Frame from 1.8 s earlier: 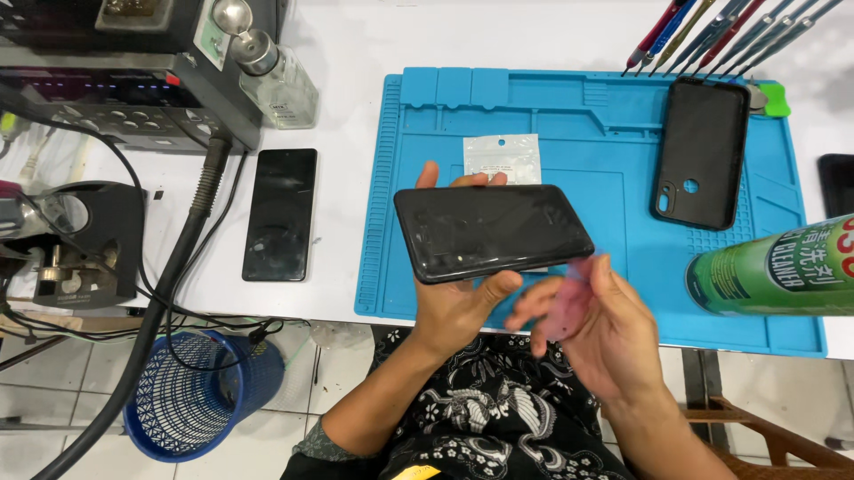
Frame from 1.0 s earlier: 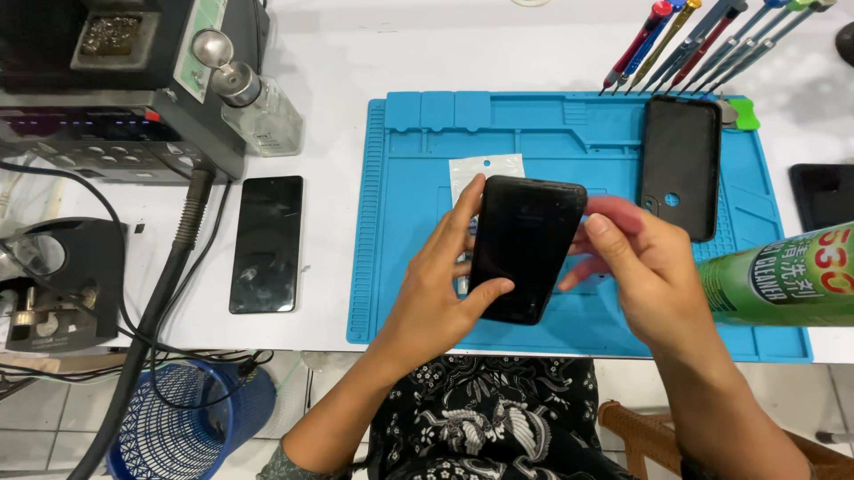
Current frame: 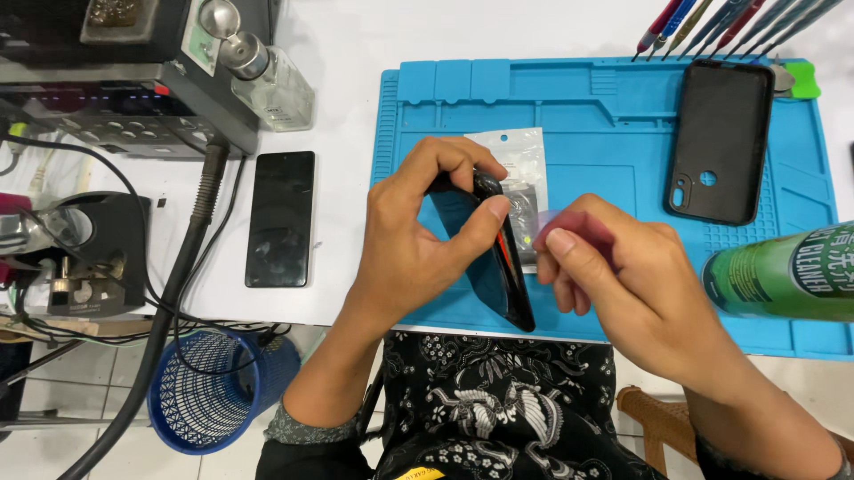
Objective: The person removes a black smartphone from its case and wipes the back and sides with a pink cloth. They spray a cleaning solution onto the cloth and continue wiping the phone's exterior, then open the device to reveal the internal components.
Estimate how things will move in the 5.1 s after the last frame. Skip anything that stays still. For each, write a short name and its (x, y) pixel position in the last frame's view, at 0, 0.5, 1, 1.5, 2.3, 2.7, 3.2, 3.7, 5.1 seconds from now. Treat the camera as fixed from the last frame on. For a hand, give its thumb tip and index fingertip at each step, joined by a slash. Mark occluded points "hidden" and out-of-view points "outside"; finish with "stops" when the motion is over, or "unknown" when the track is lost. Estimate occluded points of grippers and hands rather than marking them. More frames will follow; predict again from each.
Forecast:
translucent pink plastic sheet: (566, 229) (526, 243) (544, 254) (571, 244) (548, 273) (546, 275) (550, 273) (557, 282) (544, 281)
left hand: (502, 206)/(462, 204) (480, 196)/(469, 214) (501, 208)/(445, 211) (528, 190)/(492, 203) (524, 205)/(471, 230) (524, 204)/(461, 232) (526, 199)/(466, 227) (523, 193)/(480, 211) (492, 195)/(465, 216)
right hand: (558, 241)/(548, 275) (528, 254)/(539, 263) (536, 274)/(551, 292) (565, 257)/(575, 273) (544, 288)/(562, 305) (552, 292)/(565, 307) (551, 293)/(561, 302) (553, 301)/(574, 318) (545, 300)/(563, 310)

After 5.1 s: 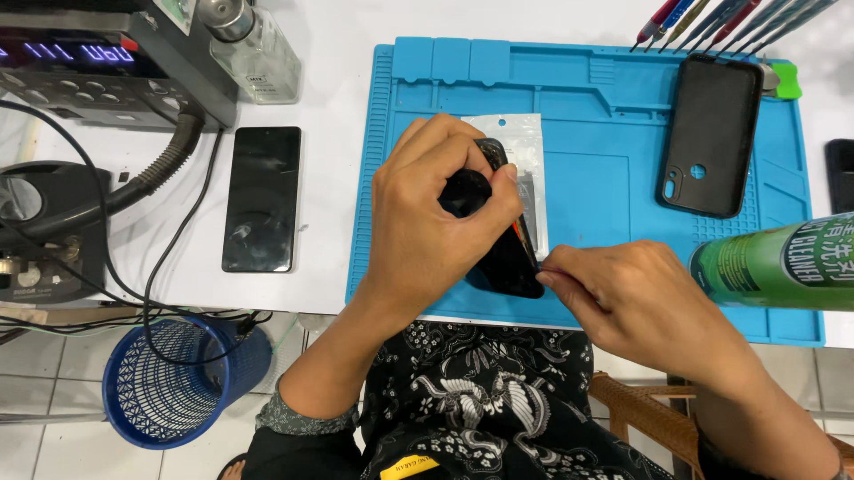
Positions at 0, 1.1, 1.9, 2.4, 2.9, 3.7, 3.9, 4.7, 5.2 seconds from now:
black Redmi smartphone: (500, 235) (490, 229) (501, 235) (507, 228) (494, 206) (506, 228) (496, 236) (451, 218) (452, 213)
translucent pink plastic sheet: (546, 268) (544, 265) (559, 273) (568, 277) (570, 260) (601, 289) (594, 295) (574, 247) (575, 245)
green spray can with red straw: (795, 264) (795, 264) (795, 264) (795, 264) (795, 264) (795, 264) (795, 264) (672, 389) (671, 385)
left hand: (510, 175)/(482, 196) (486, 173)/(463, 197) (502, 180)/(480, 203) (534, 168)/(477, 181) (437, 166)/(548, 168) (449, 189)/(543, 183) (443, 196)/(531, 188) (384, 196)/(472, 163) (385, 188)/(476, 158)
right hand: (547, 287)/(563, 298) (545, 280)/(547, 285) (550, 306)/(573, 315) (531, 299)/(550, 302) (557, 281)/(545, 294) outside outside (633, 382)/(639, 275) (615, 370)/(607, 264)

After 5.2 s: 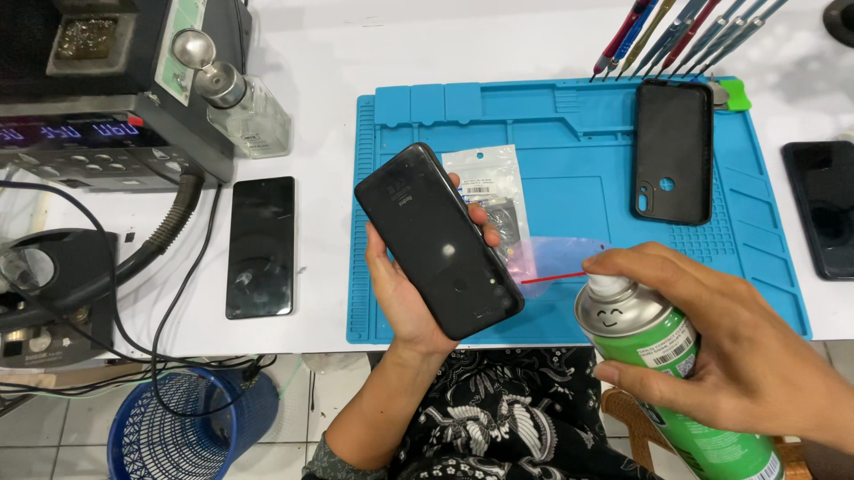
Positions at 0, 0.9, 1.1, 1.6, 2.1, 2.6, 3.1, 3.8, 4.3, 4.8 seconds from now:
black Redmi smartphone: (438, 241) (436, 240) (436, 240) (443, 240) (428, 241) (451, 242) (462, 245) (429, 234) (408, 247) (426, 244)
translucent pink plastic sheet: (554, 260) (553, 259) (553, 259) (561, 257) (535, 279) (528, 287) (534, 298) (532, 289) (528, 289) (555, 283)
green spray can with red straw: (674, 389) (672, 393) (672, 395) outside (740, 250) stops
left hand: (374, 224)/(455, 190) (371, 226)/(450, 190) (371, 224)/(450, 188) (383, 227)/(455, 194) (366, 218)/(455, 192) (397, 207)/(492, 214) (413, 206)/(506, 222) (363, 229)/(450, 189) (344, 278)/(403, 201) (357, 258)/(423, 197)
right hand: (605, 375)/(585, 275) (609, 381)/(586, 281) (614, 383)/(594, 279) outside (620, 350)/(617, 270) (516, 309)/(533, 336) (521, 314)/(534, 341) (524, 297)/(524, 322) (522, 293)/(514, 311) (548, 285)/(537, 304)

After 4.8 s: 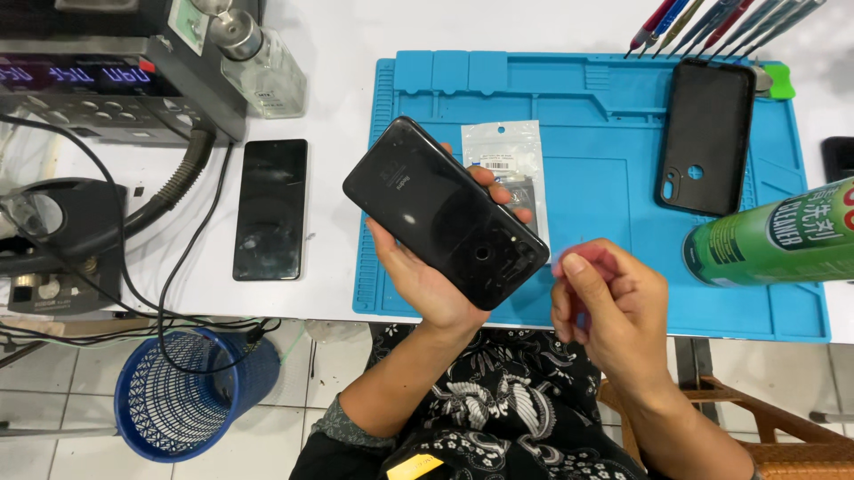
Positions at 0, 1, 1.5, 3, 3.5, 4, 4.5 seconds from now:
black Redmi smartphone: (446, 213) (445, 213) (438, 215) (428, 226) (426, 233) stops
translucent pink plastic sheet: (576, 263) (564, 265) (554, 269) stops
left hand: (374, 223)/(447, 163) (375, 221)/(454, 163) (367, 243)/(438, 167) (363, 259)/(430, 181) (361, 271)/(425, 184) (363, 263)/(427, 183) (369, 269)/(426, 185)
right hand: (569, 265)/(555, 284) (556, 267)/(545, 287) (546, 274)/(535, 293) (532, 275)/(528, 297) (527, 282)/(525, 306) (533, 277)/(526, 300) (543, 268)/(530, 293)

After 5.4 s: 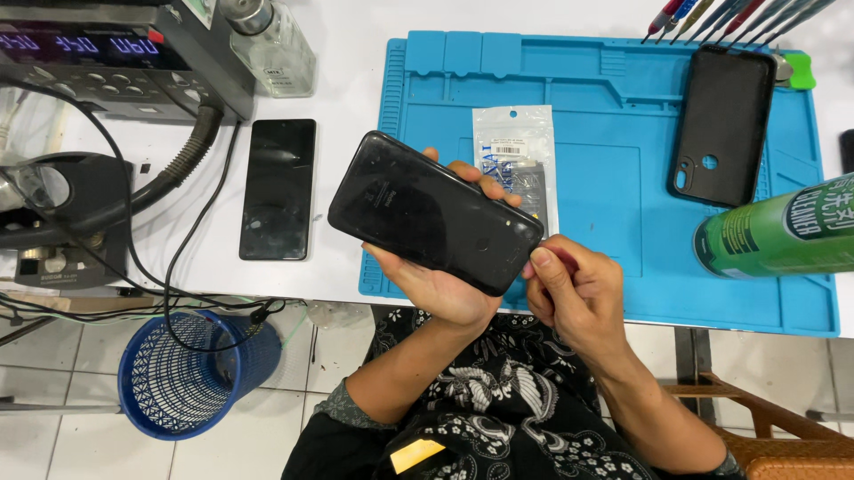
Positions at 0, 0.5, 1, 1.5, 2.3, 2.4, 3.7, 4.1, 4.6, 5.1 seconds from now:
black Redmi smartphone: (435, 213) (443, 176) (462, 189) (460, 206) (455, 243) (451, 243) (444, 241) (481, 257) (553, 233) (531, 277)
translucent pink plastic sheet: (555, 259) (579, 266) (534, 290) (526, 295) (526, 281) (528, 281) (557, 283) (582, 280) (700, 206) (655, 210)
left hand: (371, 251)/(435, 165) (378, 189)/(459, 123) (432, 202)/(472, 144) (470, 240)/(474, 180) (457, 289)/(449, 204) (452, 284)/(448, 206) (425, 289)/(416, 188) (493, 341)/(410, 222) (511, 271)/(504, 191) (484, 205)/(564, 184)
right hand: (540, 260)/(532, 287) (572, 269)/(550, 267) (521, 285)/(525, 278) (523, 288)/(530, 283) (523, 287)/(531, 276) (527, 281)/(534, 273) (579, 326)/(589, 234) (583, 272)/(537, 258) (627, 214)/(601, 203) (588, 254)/(582, 261)

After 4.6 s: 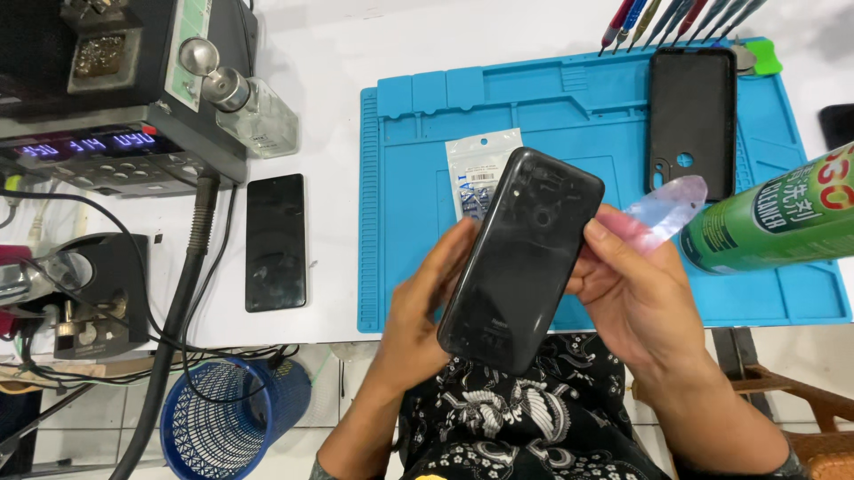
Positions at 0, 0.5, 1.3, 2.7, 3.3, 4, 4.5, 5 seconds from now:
black Redmi smartphone: (520, 260) (502, 307) stops
translucent pink plastic sheet: (657, 219) (614, 228) (590, 259) (565, 220) (551, 211) (554, 212) (550, 216) (561, 218)
green spray can with red straw: (787, 216) (787, 216) (787, 216) outside (656, 338) (668, 337) outside (817, 222)
left hand: (484, 303)/(467, 227) (446, 245)/(525, 212) (439, 242)/(508, 237) (445, 233)/(501, 220) (438, 228)/(494, 212) (442, 228)/(495, 212) (439, 232)/(490, 212) (443, 230)/(500, 218)
right hand: (588, 233)/(564, 225) (556, 277)/(555, 283) (555, 268)/(544, 290) (839, 212)/outside (602, 344)/(593, 240) (620, 349)/(621, 240) outside (616, 285)/(595, 282)

